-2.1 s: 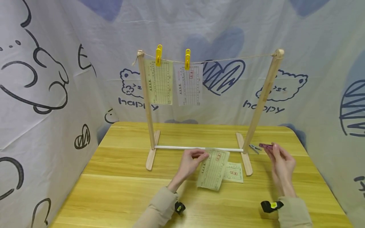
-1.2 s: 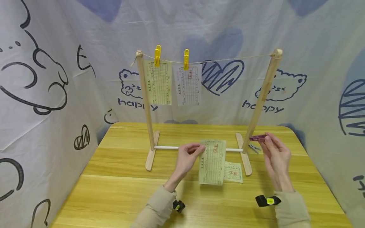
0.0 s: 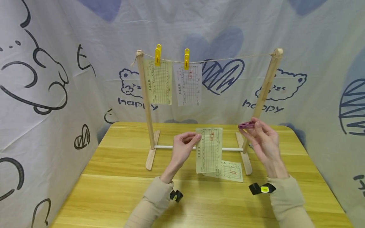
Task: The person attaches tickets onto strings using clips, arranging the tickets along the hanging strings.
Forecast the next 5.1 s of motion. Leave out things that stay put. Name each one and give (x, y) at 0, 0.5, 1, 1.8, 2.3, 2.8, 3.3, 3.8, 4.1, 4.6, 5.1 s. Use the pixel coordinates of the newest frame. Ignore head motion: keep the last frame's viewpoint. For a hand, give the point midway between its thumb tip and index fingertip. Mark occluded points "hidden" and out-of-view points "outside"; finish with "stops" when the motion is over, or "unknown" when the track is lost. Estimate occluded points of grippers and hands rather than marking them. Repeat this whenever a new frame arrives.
pale yellow ticket with red stamp: (209, 151) (208, 149) (208, 146) (209, 144) (210, 144) (207, 146) (210, 138) (213, 127) (214, 125) (214, 117) (215, 110)
purple clip: (246, 125) (242, 126) (240, 123) (237, 119) (237, 118) (240, 125) (237, 113) (234, 96) (233, 89) (231, 82) (231, 73)
left hand: (199, 134) (198, 133) (198, 130) (199, 128) (200, 129) (198, 130) (201, 122) (202, 113) (202, 109) (202, 102) (202, 96)
right hand: (249, 120) (245, 120) (244, 118) (241, 113) (239, 111) (242, 119) (240, 106) (237, 90) (235, 84) (235, 76) (233, 67)

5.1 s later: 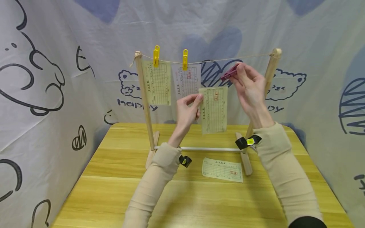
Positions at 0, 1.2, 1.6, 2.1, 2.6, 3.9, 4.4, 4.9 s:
pale yellow ticket with red stamp: (214, 110) (216, 99) (217, 96) (216, 95) (216, 94) (216, 91) stops
purple clip: (230, 73) (224, 58) (223, 54) (219, 52) (217, 55) (216, 60) stops
left hand: (201, 97) (202, 84) (203, 82) (203, 81) (203, 80) (202, 76) stops
right hand: (233, 67) (224, 53) (221, 49) (218, 46) (215, 46) (212, 51) stops

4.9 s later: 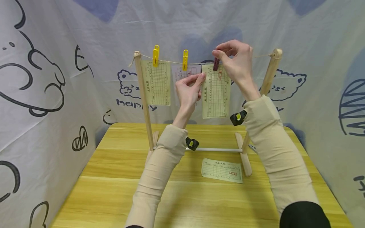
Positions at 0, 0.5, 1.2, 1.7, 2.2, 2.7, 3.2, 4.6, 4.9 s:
left hand: (202, 76) (202, 76) (202, 76) (202, 76) (202, 76) (197, 79) (193, 80) (191, 101) (190, 107)
right hand: (211, 53) (211, 54) (210, 55) (211, 55) (211, 56) (210, 56) (211, 57) (229, 66) (234, 81)

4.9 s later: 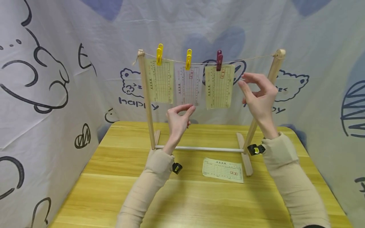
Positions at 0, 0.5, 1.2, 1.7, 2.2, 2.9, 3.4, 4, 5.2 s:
pale yellow ticket with red stamp: (223, 170) (223, 170) (223, 170) (223, 170) (223, 170) (223, 171) (210, 172) (197, 172) (195, 172)
gray-blue clip: (256, 149) (256, 149) (256, 149) (256, 149) (256, 149) (257, 150) (256, 150) (257, 154) (258, 156)
left hand: (193, 106) (194, 118) (200, 140) (213, 153) (223, 158) (223, 163) (211, 163) (199, 163) (197, 163)
right hand: (237, 80) (247, 104) (258, 133) (256, 143) (254, 145) (251, 148) (251, 149) (253, 155) (254, 157)

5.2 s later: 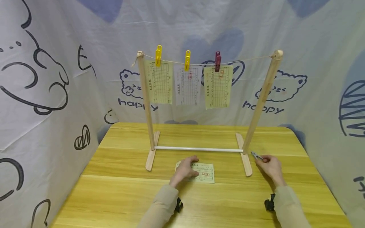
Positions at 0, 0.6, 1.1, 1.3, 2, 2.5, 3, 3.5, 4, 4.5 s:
left hand: (197, 164) (197, 164) (199, 162) (202, 162) (206, 165) (205, 165) stops

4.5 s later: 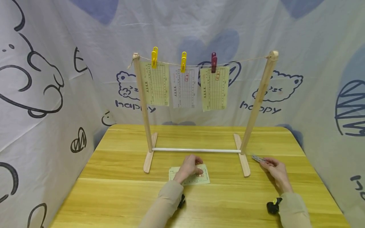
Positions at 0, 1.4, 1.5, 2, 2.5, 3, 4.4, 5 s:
pale yellow ticket with red stamp: (189, 175) (190, 176) (190, 176) (190, 177) (194, 179) (199, 178) (223, 162) (229, 156)
gray-blue clip: (258, 159) (258, 159) (258, 160) (257, 160) (259, 157) (262, 153) (265, 135) (267, 120)
left hand: (201, 165) (201, 166) (201, 166) (201, 166) (202, 162) (204, 157) (213, 145) (217, 137)
right hand: (257, 158) (257, 158) (257, 158) (257, 157) (258, 154) (262, 146) (266, 129) (266, 116)

